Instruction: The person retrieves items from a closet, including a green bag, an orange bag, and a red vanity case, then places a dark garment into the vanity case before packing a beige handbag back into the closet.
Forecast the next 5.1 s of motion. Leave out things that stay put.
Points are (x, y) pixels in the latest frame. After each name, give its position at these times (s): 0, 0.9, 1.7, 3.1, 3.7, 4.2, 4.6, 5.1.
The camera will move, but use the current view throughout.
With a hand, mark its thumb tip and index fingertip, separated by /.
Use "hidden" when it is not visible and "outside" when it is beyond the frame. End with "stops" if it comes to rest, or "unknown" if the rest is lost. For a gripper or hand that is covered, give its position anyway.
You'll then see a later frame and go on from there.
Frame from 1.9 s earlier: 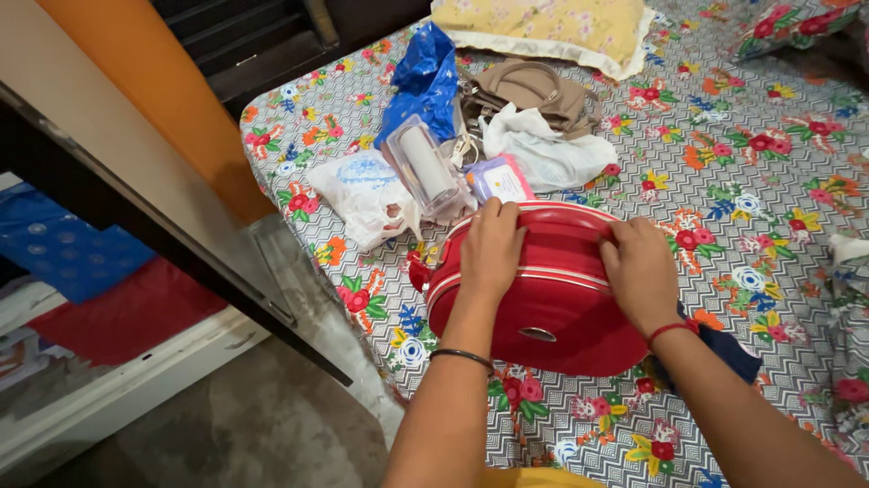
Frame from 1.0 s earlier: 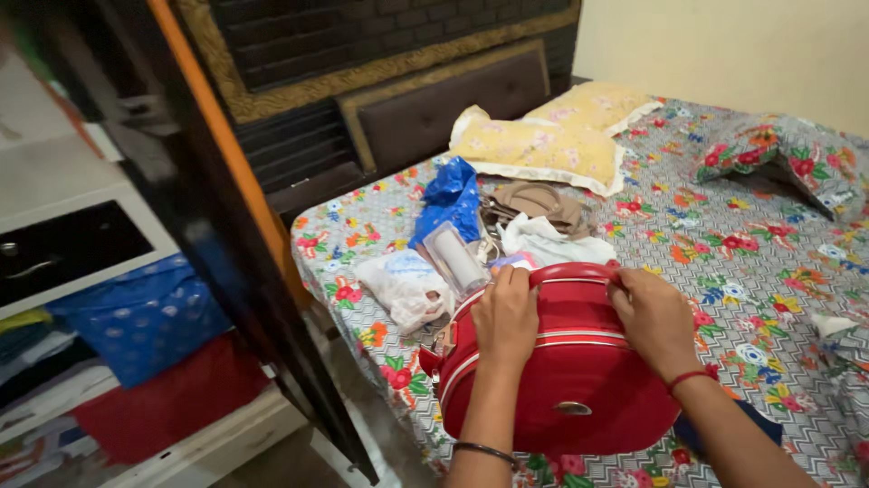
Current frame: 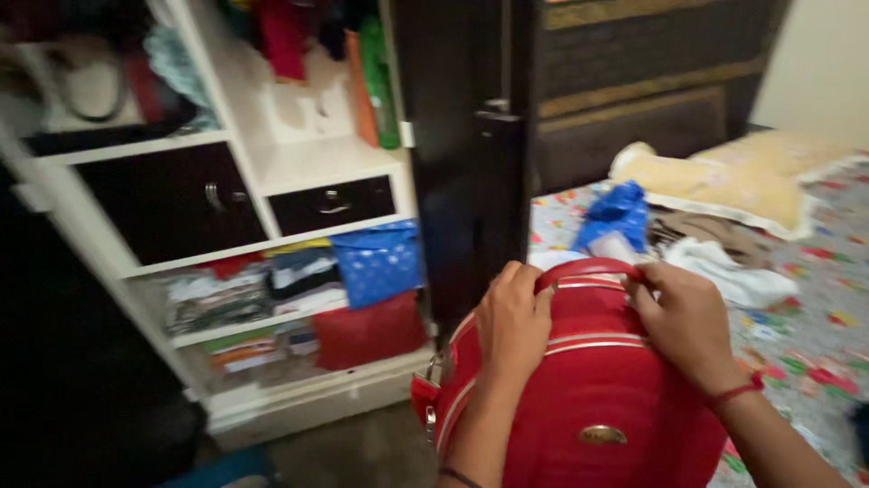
red vanity case: (584, 393) (358, 292) (273, 209) (304, 133) (314, 135) (309, 128) stops
left hand: (549, 292)/(538, 281) (306, 230)/(297, 226) (230, 143)/(224, 141) (270, 74)/(265, 75) (261, 101)/(258, 102) (279, 129)/(246, 123) (297, 145)/(249, 139) (289, 146)/(248, 135)
right hand: (629, 281)/(634, 278) (376, 216)/(382, 208) (294, 136)/(302, 129) (305, 71)/(309, 65) (325, 72)/(335, 76) (340, 103)/(352, 100) (339, 136)/(368, 116) (341, 171)/(358, 122)

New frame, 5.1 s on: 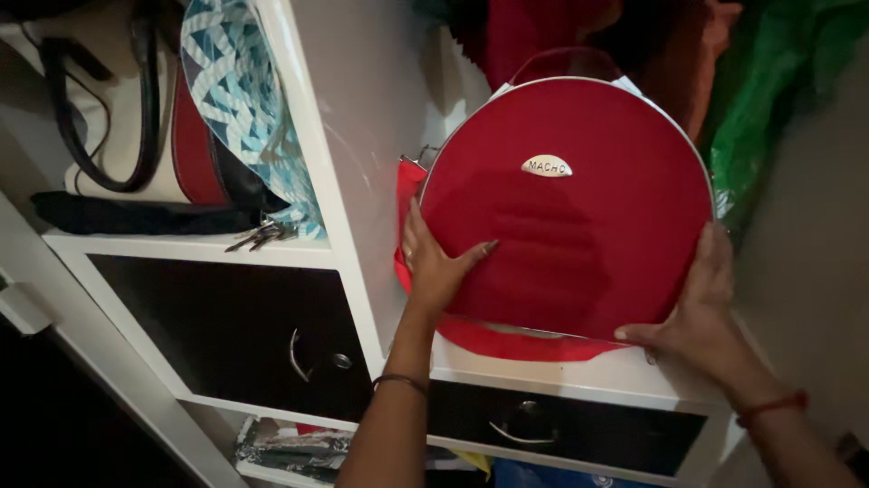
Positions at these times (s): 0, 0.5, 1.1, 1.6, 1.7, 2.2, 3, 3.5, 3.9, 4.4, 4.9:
red vanity case: (563, 210) (551, 191) (529, 186) (525, 168) (523, 166) (527, 163) (529, 173) (523, 167) (519, 174) (525, 172) (538, 189)
left hand: (495, 247)/(408, 197) (509, 258)/(409, 200) (501, 273)/(439, 202) (495, 224)/(431, 187) (496, 220)/(428, 188) (501, 231)/(437, 184) (501, 231)/(441, 186) (507, 221)/(445, 186) (527, 226)/(457, 186) (528, 229)/(463, 182) (517, 199)/(468, 195)
right hand: (611, 335)/(713, 216) (608, 308)/(691, 197) (582, 281)/(644, 193) (569, 256)/(610, 174) (568, 247)/(607, 167) (571, 237)/(610, 167) (568, 236)/(604, 168) (562, 229)/(610, 170) (530, 221)/(607, 197) (535, 220)/(612, 195) (583, 195)/(612, 202)

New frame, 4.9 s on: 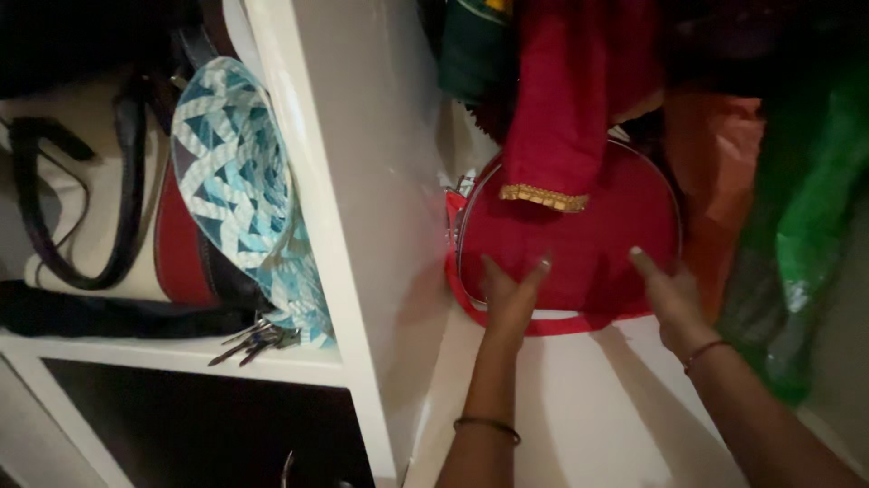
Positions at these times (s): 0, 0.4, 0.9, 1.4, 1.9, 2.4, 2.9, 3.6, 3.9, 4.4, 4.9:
left hand: (551, 259)/(485, 254) (543, 297)/(489, 292) (590, 471)/(505, 391) unknown
right hand: (633, 252)/(664, 261) (715, 299)/(694, 301) outside unknown

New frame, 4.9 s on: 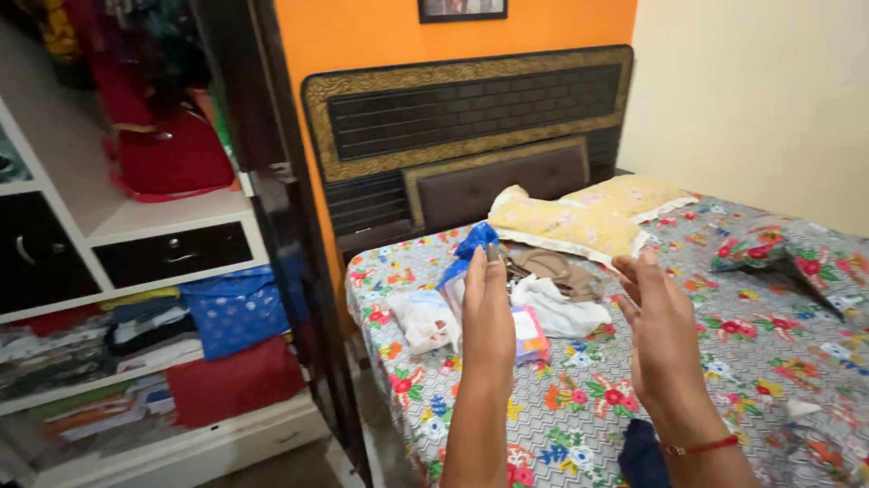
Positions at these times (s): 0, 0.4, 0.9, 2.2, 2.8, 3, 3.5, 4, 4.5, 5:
left hand: (491, 262)/(482, 248) (527, 251)/(517, 240) (482, 215)/(486, 211) (473, 190)/(474, 189) (467, 200)/(469, 202) (464, 210)/(467, 212) (465, 245)/(465, 251) (470, 267)/(465, 278) (482, 263)/(474, 274) (494, 257)/(483, 260)
right hand: (654, 258)/(621, 258) (685, 256)/(660, 255) (616, 231)/(600, 235) (578, 187)/(567, 197) (561, 201)/(552, 210) (550, 215)/(543, 224) (526, 250)/(521, 262) (514, 280)/(511, 292) (522, 280)/(523, 294) (521, 270)/(535, 275)

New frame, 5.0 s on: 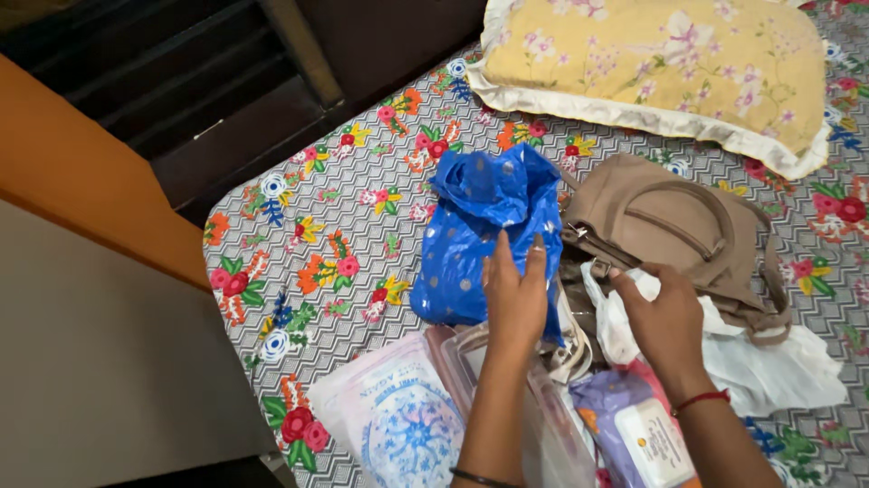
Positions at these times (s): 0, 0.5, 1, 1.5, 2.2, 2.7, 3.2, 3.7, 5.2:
beige studded handbag: (668, 230) (668, 230) (674, 229) (713, 212) (868, 218) outside outside hidden hidden
left hand: (540, 246)/(502, 233) (556, 220)/(527, 192) (557, 226)/(532, 186) (575, 221)/(544, 176) (824, 278)/(715, 130) outside unknown
right hand: (618, 273)/(647, 270) (594, 252)/(623, 210) (593, 256)/(617, 200) (667, 215)/(675, 187) outside outside unknown

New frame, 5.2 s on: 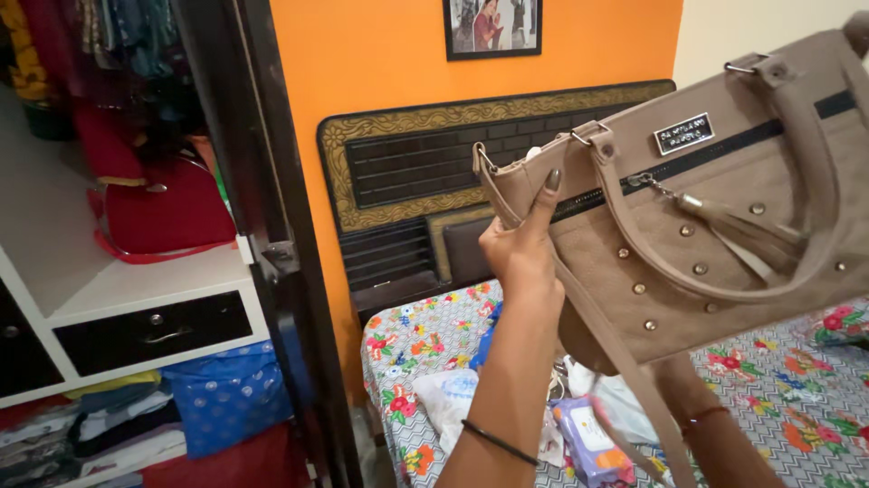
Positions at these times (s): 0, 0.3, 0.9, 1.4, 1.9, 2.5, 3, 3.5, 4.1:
beige studded handbag: (699, 217) (653, 201) (548, 228) (536, 222) (534, 240) (584, 271) (572, 290) (515, 318) (311, 384)
left hand: (556, 183)/(535, 176) (548, 177)/(530, 177) (497, 197)/(478, 203) (497, 191)/(474, 194) (495, 202)/(477, 203) (526, 216)/(505, 206) (521, 241)/(503, 228) (451, 263)/(440, 243) (231, 311)/(226, 281)
right hand: (654, 310)/(633, 297) (639, 309)/(594, 314) (613, 368)/(613, 309) (553, 321)/(574, 289) (676, 316)/(667, 301) (659, 208)/(659, 210) (637, 239)/(614, 186) (517, 279)/(516, 209) (314, 322)/(339, 246)

